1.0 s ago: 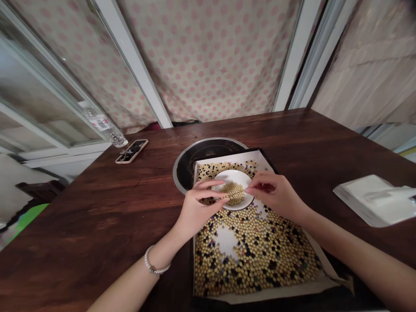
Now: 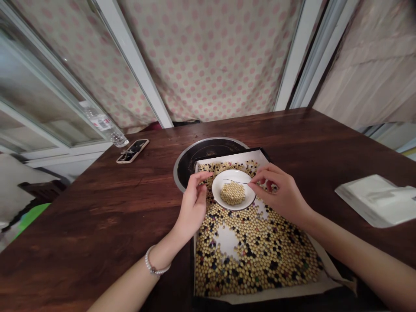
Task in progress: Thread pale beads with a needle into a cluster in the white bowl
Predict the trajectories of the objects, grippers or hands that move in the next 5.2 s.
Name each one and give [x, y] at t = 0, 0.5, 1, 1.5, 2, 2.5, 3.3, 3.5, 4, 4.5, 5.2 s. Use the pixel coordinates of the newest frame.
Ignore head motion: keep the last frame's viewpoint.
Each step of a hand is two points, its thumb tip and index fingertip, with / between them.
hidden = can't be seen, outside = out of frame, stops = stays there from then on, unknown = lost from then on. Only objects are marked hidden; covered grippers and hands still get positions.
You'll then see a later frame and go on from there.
thin metal needle: [238, 182] [243, 174] [241, 176] [244, 174] [245, 177] [244, 178] [243, 179] [244, 179] stops
small white bowl of pale beads: [233, 189] [233, 189] [233, 189] [233, 189] [233, 189] [233, 189] [233, 189] [233, 189] [233, 189] [233, 189] [241, 185]
left hand: [208, 185]/[212, 176] [201, 200]/[212, 191] [205, 213]/[215, 219] [221, 234]/[228, 245] [220, 253]/[231, 274] [210, 265]/[221, 287] [224, 261]/[234, 266] [240, 253]/[246, 263] [244, 245]/[236, 256] [244, 250]/[252, 256] [247, 244]/[247, 228]
right hand: [252, 185]/[253, 187] [258, 181]/[259, 182] [258, 181]/[258, 183] [260, 182]/[261, 184] stops

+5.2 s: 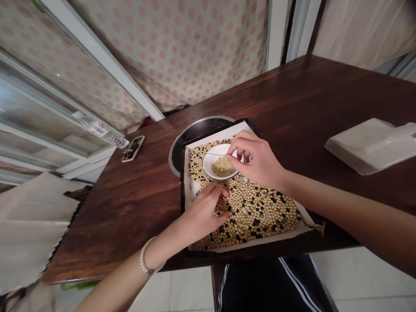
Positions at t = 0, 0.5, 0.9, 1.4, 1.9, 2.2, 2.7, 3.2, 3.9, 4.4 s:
thin metal needle: [216, 154] [222, 159] [221, 167] [222, 168] [219, 173] [217, 171] [210, 162] [208, 172] stops
small white bowl of pale beads: [220, 161] [222, 162] [220, 168] [220, 170] [220, 178] [220, 178] [213, 180] stops
small pale bead: hidden hidden [221, 212] [216, 213] [204, 199] [207, 180] [200, 177] [195, 175] stops
left hand: [229, 211]/[229, 198] [226, 212]/[230, 214] [221, 213]/[223, 213] [215, 215]/[217, 213] [206, 198]/[206, 196] [207, 182]/[209, 179] [200, 178]/[201, 176] [195, 176]/[195, 172] [196, 178]/[196, 174] [197, 178]/[197, 175]
right hand: [231, 157]/[231, 160] [232, 158]/[233, 161] [229, 166]/[232, 170] [231, 167]/[232, 171] [229, 172]/[232, 177] [230, 170]/[231, 173] [227, 166]/[224, 168] [226, 172]/[222, 175] stops

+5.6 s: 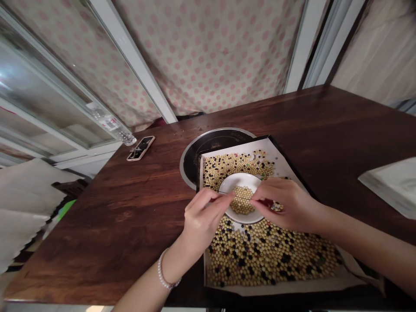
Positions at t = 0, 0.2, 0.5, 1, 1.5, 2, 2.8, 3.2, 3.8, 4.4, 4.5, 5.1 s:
thin metal needle: [238, 197] [234, 201] [240, 202] [240, 202] [242, 199] [245, 188] [244, 187] [243, 187] [245, 196] stops
left hand: [229, 205]/[239, 197] [231, 207]/[243, 201] [231, 209]/[244, 202] [231, 209]/[244, 202] [230, 204]/[241, 198] [228, 198]/[233, 191] [225, 195]/[227, 186] [227, 196]/[229, 193] [226, 198]/[225, 192] [222, 195]/[217, 187] [222, 195]/[216, 186] [226, 199]/[221, 190]
right hand: [254, 203]/[257, 208] [253, 205]/[257, 211] [253, 204]/[260, 212] [251, 205]/[255, 209] [254, 205]/[259, 209] [261, 195]/[266, 198] [260, 195]/[268, 199] [258, 193]/[264, 195] [265, 203]/[270, 207] [264, 201]/[269, 204] [264, 201]/[268, 204] [264, 203]/[266, 205]

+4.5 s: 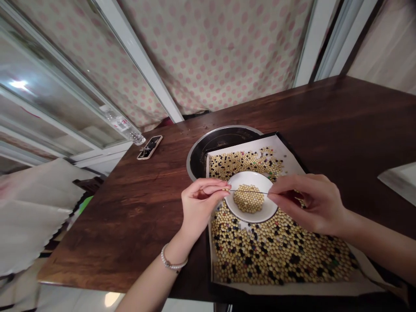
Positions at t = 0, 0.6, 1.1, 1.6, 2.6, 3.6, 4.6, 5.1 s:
thin metal needle: [250, 192] [250, 194] [247, 195] [245, 195] stops
left hand: [228, 193]/[222, 184] [232, 196]/[227, 188] [232, 196]/[225, 190] [228, 194]/[222, 191] [229, 195]/[222, 190] [222, 191]/[220, 187] [224, 193]/[225, 190] [225, 194]/[227, 192]
right hand: [271, 199]/[275, 202] [271, 202]/[273, 204] [268, 202]/[270, 206] [263, 201]/[267, 207] [257, 202]/[266, 210] [264, 200]/[269, 209] stops

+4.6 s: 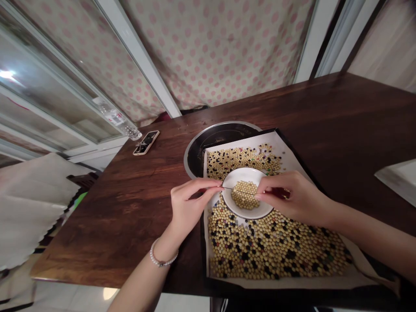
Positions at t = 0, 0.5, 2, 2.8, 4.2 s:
thin metal needle: [239, 192] [239, 191] [238, 189] [238, 192] [243, 207]
small pale bead: [221, 186] [222, 187] [219, 189] [218, 189] [241, 205]
left hand: [221, 190]/[222, 186] [222, 190]/[224, 188] [222, 194]/[216, 180] [218, 193]/[221, 182] [239, 211]/[245, 197]
right hand: [259, 197]/[269, 205] [259, 197]/[268, 206] [257, 196]/[259, 203] [257, 197]/[262, 206] [253, 206]/[254, 214]

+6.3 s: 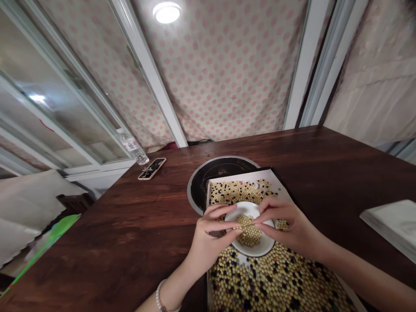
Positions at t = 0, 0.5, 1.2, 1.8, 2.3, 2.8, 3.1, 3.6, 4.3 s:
thin metal needle: [247, 224] [247, 218] [248, 220] [247, 221] [250, 218] [247, 222] [249, 216] stops
left hand: [239, 229]/[243, 226] [237, 228]/[242, 224] [237, 228]/[243, 224] [238, 229]/[243, 225] [238, 228]/[244, 225] [238, 228]/[243, 224] [235, 224]/[239, 219] [229, 218]/[228, 202] [222, 213]/[224, 204]
right hand: [260, 222]/[256, 226] [261, 218]/[258, 223] [261, 217]/[259, 224] [261, 216]/[260, 224] [261, 214]/[260, 222] [260, 217]/[259, 224] [262, 211]/[261, 217] stops

